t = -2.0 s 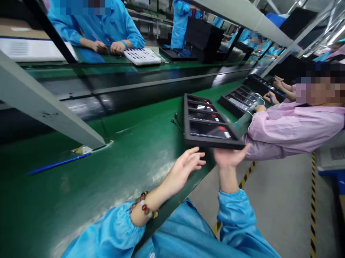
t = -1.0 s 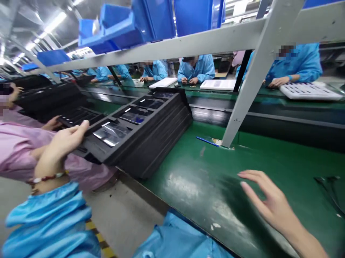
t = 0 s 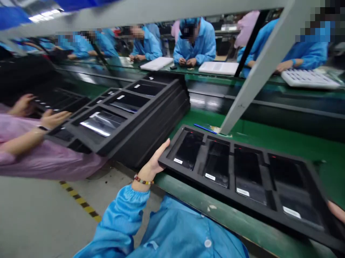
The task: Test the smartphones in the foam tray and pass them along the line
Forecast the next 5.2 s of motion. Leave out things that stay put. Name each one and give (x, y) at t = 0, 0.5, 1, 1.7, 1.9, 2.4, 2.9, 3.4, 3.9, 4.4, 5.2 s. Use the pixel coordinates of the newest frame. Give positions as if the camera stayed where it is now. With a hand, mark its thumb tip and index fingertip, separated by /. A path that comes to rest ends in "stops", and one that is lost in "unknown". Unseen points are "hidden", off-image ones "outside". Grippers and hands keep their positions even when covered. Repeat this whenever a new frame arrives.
black four-slot foam tray: (237, 176) (228, 163) stops
black smartphone: (249, 176) (241, 168) stops
black smartphone: (292, 191) (273, 182) (273, 182) (273, 182) (273, 182) (273, 182) (273, 182) (273, 182) (273, 182) (271, 183) (272, 185)
left hand: (169, 139)/(178, 149) (198, 152)/(196, 141) (200, 147)/(197, 140) (227, 158)/(223, 149) (227, 158)/(223, 148) (213, 167)/(216, 162) (192, 154)/(194, 152) (199, 158)/(203, 154) (189, 133)/(184, 127) (195, 140)/(192, 136) (198, 140)/(189, 135)

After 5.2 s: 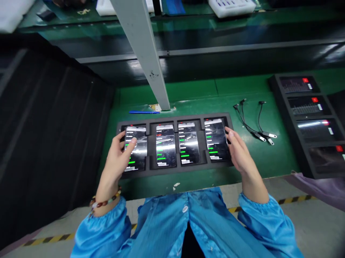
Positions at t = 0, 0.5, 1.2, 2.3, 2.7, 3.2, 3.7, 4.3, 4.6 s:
black smartphone: (135, 148) (135, 155) stops
black smartphone: (166, 145) (166, 145) (167, 145) (165, 156) stops
black smartphone: (189, 143) (189, 143) (188, 142) (193, 154) stops
black smartphone: (217, 139) (219, 146) stops
left hand: (135, 138)/(127, 132) (138, 149)/(125, 136) (168, 143)/(151, 130) (166, 170)/(167, 163) (164, 164)/(168, 154) (133, 150)/(131, 140) (117, 144)/(118, 138) stops
right hand: (230, 133)/(224, 126) (218, 149)/(225, 132) (198, 136)/(202, 126) (226, 159)/(219, 150) (198, 170)/(191, 158) (229, 147)/(220, 139) (205, 158)/(195, 152) (203, 160)/(192, 153) (197, 153)/(188, 144)

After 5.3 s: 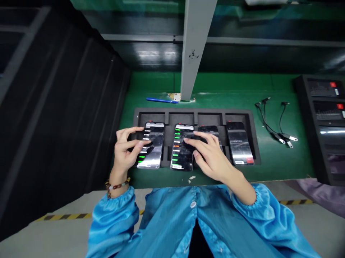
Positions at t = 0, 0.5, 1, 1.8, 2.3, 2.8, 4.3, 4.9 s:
short black adapter cable: (265, 125) (265, 125) (265, 125) (263, 120) hidden hidden (256, 171) (256, 175)
short black adapter cable: (266, 122) (266, 122) (266, 122) (266, 122) (266, 122) (266, 122) (266, 122) (300, 130)
left hand: (142, 141)/(149, 141) (134, 136)/(146, 132) (134, 139)/(146, 137) (131, 134)/(142, 126) (105, 137)/(123, 117) (239, 138)/(233, 130) (252, 121)/(232, 127) (223, 118)/(215, 120)
right hand: (196, 152)/(184, 142) (215, 139)/(205, 127) (244, 137)/(233, 127) (267, 98)/(270, 104) outside unknown

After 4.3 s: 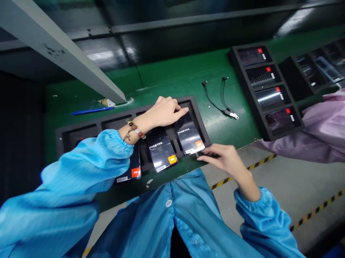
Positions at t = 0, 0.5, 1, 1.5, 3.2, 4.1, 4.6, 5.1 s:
short black adapter cable: (208, 153) (198, 158) stops
short black adapter cable: (212, 102) (236, 104) (189, 176) (180, 171) (170, 172) stops
short black adapter cable: (224, 97) (224, 97) (224, 97) (224, 97) hidden (139, 188) (131, 186) (131, 186)
left hand: (188, 108)/(177, 118) (154, 114)/(156, 117) (159, 121)/(157, 127) (159, 122)/(157, 129) (119, 132)/(126, 131) (123, 134)/(124, 139) (72, 145)/(88, 131) (38, 166)/(57, 147)
right hand: (203, 152)/(203, 150) (226, 88)/(228, 91) (178, 185)/(173, 182) (174, 176)/(170, 173) unknown

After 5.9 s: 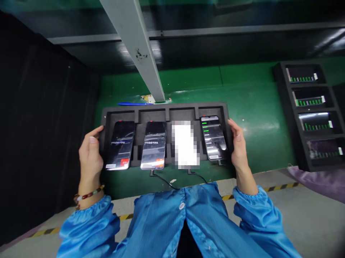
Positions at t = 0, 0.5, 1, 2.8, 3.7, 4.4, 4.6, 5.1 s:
left hand: (94, 136)/(102, 127) (92, 136)/(100, 128) (91, 135)/(100, 129) (99, 148)/(101, 140) (148, 177)/(155, 170) (143, 167)/(150, 158) (154, 165)/(161, 152) (125, 152)/(131, 140)
right hand: (237, 136)/(229, 122) (236, 137)/(229, 122) (229, 136)/(225, 123) (202, 177)/(197, 169) (201, 177)/(199, 172) (201, 172)/(195, 165) (201, 171)/(195, 164) (204, 169)/(198, 162)

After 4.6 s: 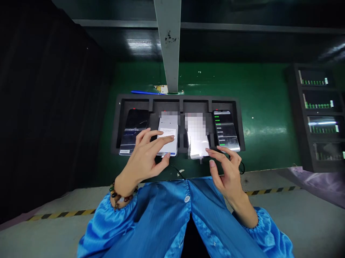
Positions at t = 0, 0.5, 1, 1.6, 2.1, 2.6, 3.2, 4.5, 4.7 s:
left hand: (167, 153)/(174, 140) (140, 137)/(146, 126) (109, 126)/(112, 121) (108, 126)/(111, 121) (108, 126)/(112, 121) (108, 126)/(111, 122) (108, 126)/(112, 122) (162, 158)/(167, 156) (167, 157)/(171, 157)
right hand: (211, 162)/(207, 154) (214, 160)/(209, 152) (210, 152)/(202, 144) (207, 142)/(197, 135) (211, 139)/(201, 131) (203, 142)/(191, 136) (205, 140)/(193, 132) (202, 167)/(205, 164) (199, 163)/(201, 165)

